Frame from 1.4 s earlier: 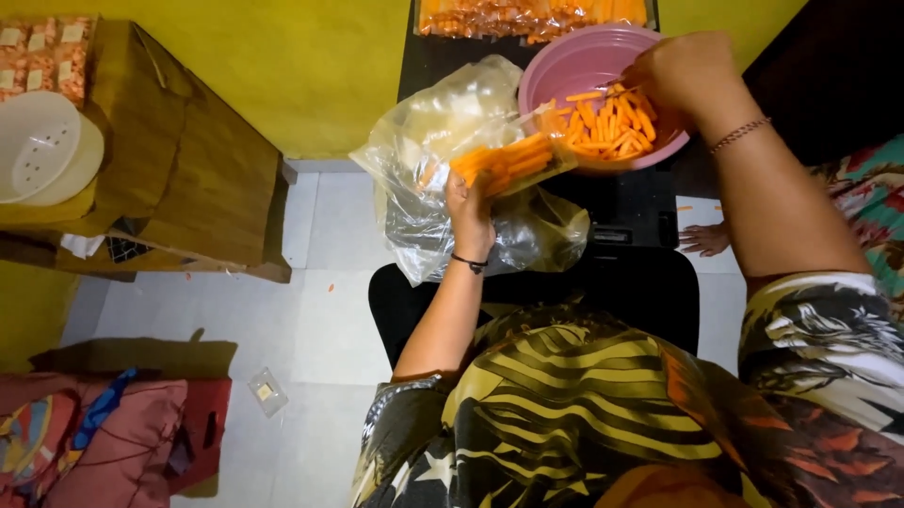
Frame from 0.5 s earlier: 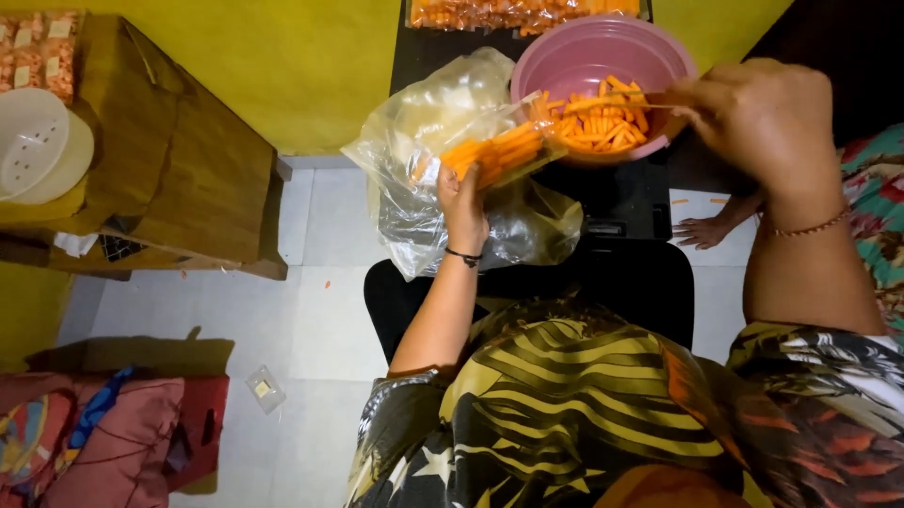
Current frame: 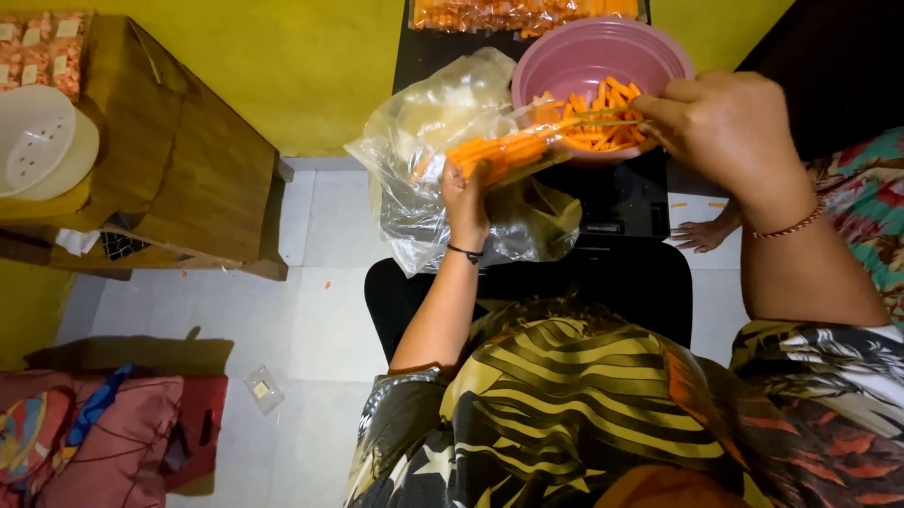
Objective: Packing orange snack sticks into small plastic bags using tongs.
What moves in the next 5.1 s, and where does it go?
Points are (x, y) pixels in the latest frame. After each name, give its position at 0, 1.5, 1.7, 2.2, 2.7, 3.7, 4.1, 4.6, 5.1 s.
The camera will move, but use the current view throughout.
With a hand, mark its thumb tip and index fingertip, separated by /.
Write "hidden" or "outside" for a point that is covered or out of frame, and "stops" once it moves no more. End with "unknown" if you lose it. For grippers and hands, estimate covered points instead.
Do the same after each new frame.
metal tongs: (614, 123) (622, 110) (649, 83) (610, 102) (616, 95) (641, 120) (608, 133) (617, 111) (602, 90)
orange snack stick: hidden hidden hidden hidden (577, 102) (572, 131) (541, 148) hidden hidden
left hand: (485, 164)/(475, 149) (483, 164)/(477, 151) (483, 165)/(476, 149) (481, 168)/(477, 154) (481, 170)/(473, 153) (480, 169)/(474, 157) (487, 173)/(482, 154) (476, 172)/(470, 163) (472, 175)/(459, 160)
right hand: (653, 114)/(649, 98) (654, 120)/(645, 94) (688, 87)/(687, 62) (621, 114)/(631, 96) (634, 94)/(636, 81) (677, 129)/(664, 104) (642, 137)/(628, 116) (651, 122)/(641, 96) (636, 93)/(624, 77)

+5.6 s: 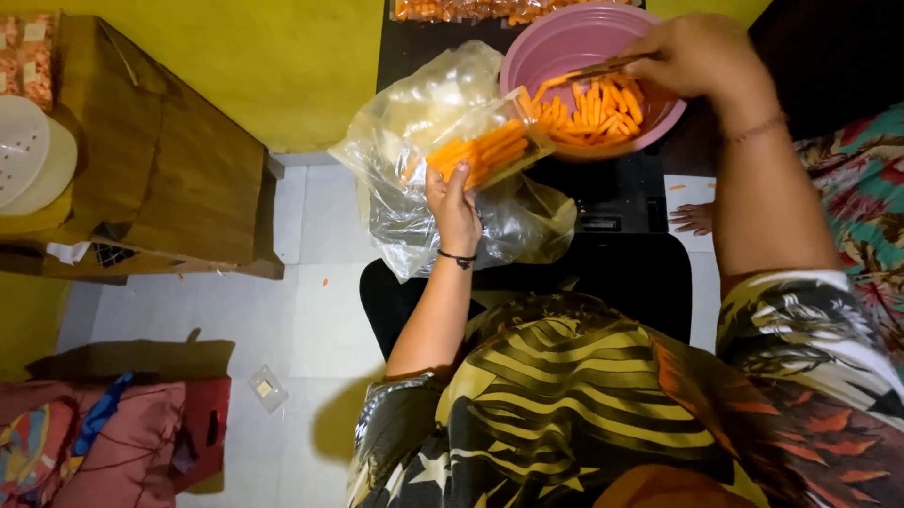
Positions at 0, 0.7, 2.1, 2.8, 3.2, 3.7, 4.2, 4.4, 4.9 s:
metal tongs: (610, 66) (615, 113) (594, 71) (606, 68) (598, 48) (590, 57) (601, 74) (604, 69) (621, 99)
orange snack stick: (561, 79) (549, 115) hidden hidden hidden hidden hidden hidden hidden
orange snack stick: hidden hidden hidden hidden hidden (551, 80) (558, 78) (557, 69) (562, 109)
left hand: (462, 167)/(447, 149) (471, 164)/(467, 153) (465, 161)/(456, 148) (465, 162)/(456, 149) (466, 162)/(457, 152) (462, 160)/(453, 148) stops
right hand: (639, 71)/(633, 53) (650, 122)/(638, 95) (627, 70)/(633, 64) (629, 60)/(630, 50) (630, 54)/(630, 40) (613, 58)/(618, 44) (619, 85)/(623, 61) (626, 74)/(630, 56) (681, 80)/(666, 67)

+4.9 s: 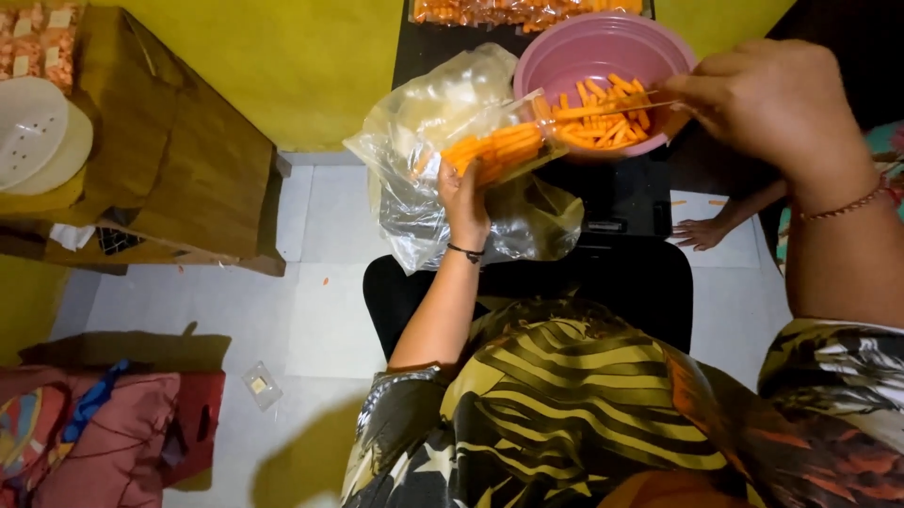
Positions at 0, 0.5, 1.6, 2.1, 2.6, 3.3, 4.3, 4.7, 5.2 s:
metal tongs: (633, 103) (605, 109) (643, 98) (617, 121) (631, 102) stops
small plastic bag of orange sticks: (494, 148) (499, 150) (504, 152) (498, 148) (604, 182) (562, 181) outside outside outside
orange snack stick: (573, 113) (537, 120) hidden hidden hidden hidden hidden hidden hidden
left hand: (477, 162)/(465, 144) (482, 160)/(476, 149) (486, 166)/(481, 146) (471, 163)/(449, 144) (559, 159)/(563, 151) (577, 160)/(556, 152) (525, 183)/(525, 168) (532, 186)/(537, 164) (535, 179)/(539, 165)
right hand: (690, 88)/(676, 76) (648, 98)/(635, 86) (672, 109)/(675, 88) (633, 128)/(635, 92) (693, 148)/(617, 159) (570, 201)/(579, 212) outside outside outside

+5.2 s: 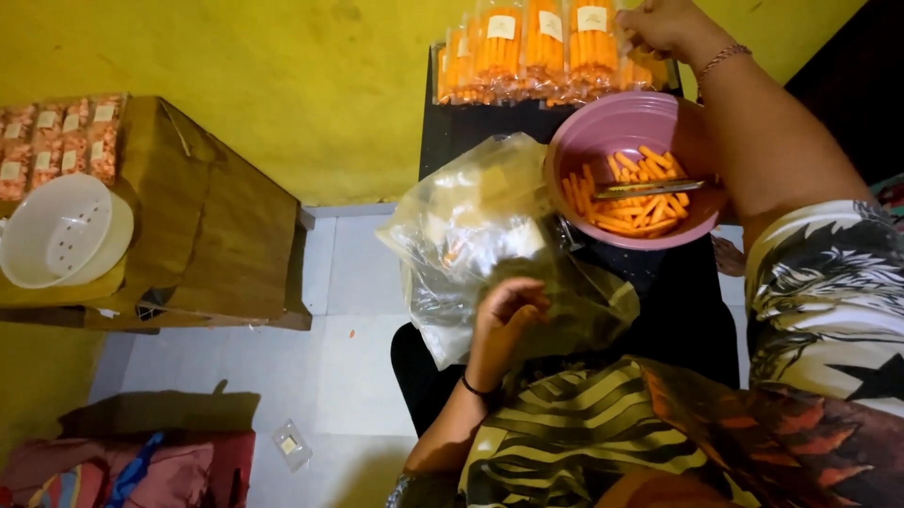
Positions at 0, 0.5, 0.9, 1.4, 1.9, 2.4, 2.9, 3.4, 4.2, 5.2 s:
small plastic bag of orange sticks: (592, 38) (581, 97) hidden hidden hidden hidden hidden hidden hidden hidden
empty small plastic bag with label: hidden hidden hidden (515, 272) (546, 302) (600, 342) (619, 322) (615, 320) (632, 349) (612, 345)
left hand: (538, 307)/(542, 284) (536, 330)/(517, 303) (512, 329)/(496, 289) (508, 325)/(488, 286) (505, 331)/(486, 289) (544, 323)/(516, 270) (556, 317)/(559, 305) (547, 325)/(559, 317) (613, 368)/(618, 348) (615, 377)/(569, 346)
right hand: (620, 17)/(626, 37) (745, 97)/(752, 88) (659, 346)/(652, 332) (570, 297)/(555, 271) (605, 350)/(594, 333) (676, 394)/(684, 392) (686, 346)/(693, 324) (670, 329)/(681, 304) (659, 356)/(675, 334) (650, 394)/(650, 373)

